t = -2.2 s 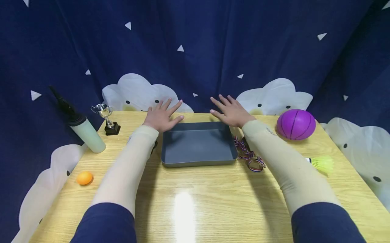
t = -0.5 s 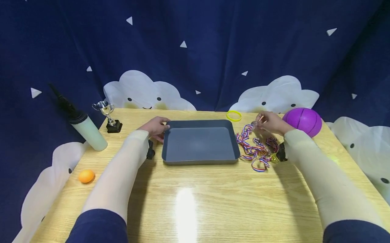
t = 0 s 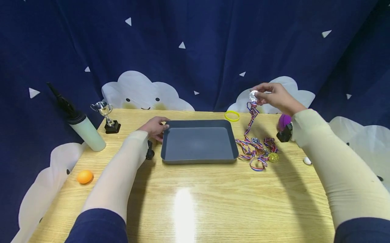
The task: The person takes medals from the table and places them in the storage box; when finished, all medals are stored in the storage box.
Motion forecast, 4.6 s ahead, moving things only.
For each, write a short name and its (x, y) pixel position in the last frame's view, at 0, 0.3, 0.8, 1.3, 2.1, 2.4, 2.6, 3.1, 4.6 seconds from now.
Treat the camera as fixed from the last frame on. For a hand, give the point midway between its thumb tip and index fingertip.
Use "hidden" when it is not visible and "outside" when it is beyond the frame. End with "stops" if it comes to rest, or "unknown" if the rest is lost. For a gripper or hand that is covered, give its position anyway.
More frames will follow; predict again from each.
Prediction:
silver medal with striped ribbon: (253, 108) (220, 110) (180, 140) stops
silver medal with striped ribbon: (254, 142) (254, 142) (254, 142) (254, 142) (254, 142) (254, 142) (254, 142) (251, 141) (225, 104)
right hand: (253, 93) (221, 96) (181, 129) (181, 135) (185, 129) (216, 114) (241, 118) (258, 140) (227, 93)

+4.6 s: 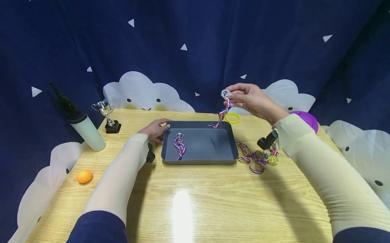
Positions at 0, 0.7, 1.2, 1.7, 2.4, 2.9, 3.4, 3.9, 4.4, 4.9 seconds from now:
silver medal with striped ribbon: (225, 106) (190, 138) (189, 143) stops
bronze medal with striped ribbon: (251, 156) (251, 156) (251, 156) (251, 156) (251, 156) (251, 155) (254, 149) (230, 128) (204, 143) (202, 144)
right hand: (228, 95) (194, 129) (193, 135) (198, 129) (258, 146) (260, 153) (262, 139) (233, 114) (206, 133) (205, 135)

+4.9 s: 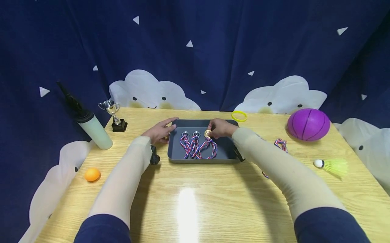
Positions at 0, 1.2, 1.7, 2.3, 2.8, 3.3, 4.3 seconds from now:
gold medal with striped ribbon: (272, 167) (272, 167) (273, 164) (273, 161) (259, 137) (224, 139) (220, 143)
right hand: (211, 134) (262, 140) (285, 161) (285, 152) (265, 124) (228, 127) (221, 135)

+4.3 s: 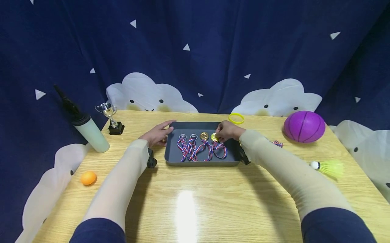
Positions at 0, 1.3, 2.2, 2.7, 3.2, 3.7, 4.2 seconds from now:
silver medal with striped ribbon: (277, 144) (277, 144) (277, 160) (266, 146) (239, 134) (229, 143) (227, 144)
right hand: (218, 137) (266, 147) (269, 156) (260, 136) (236, 126) (229, 135) (228, 136)

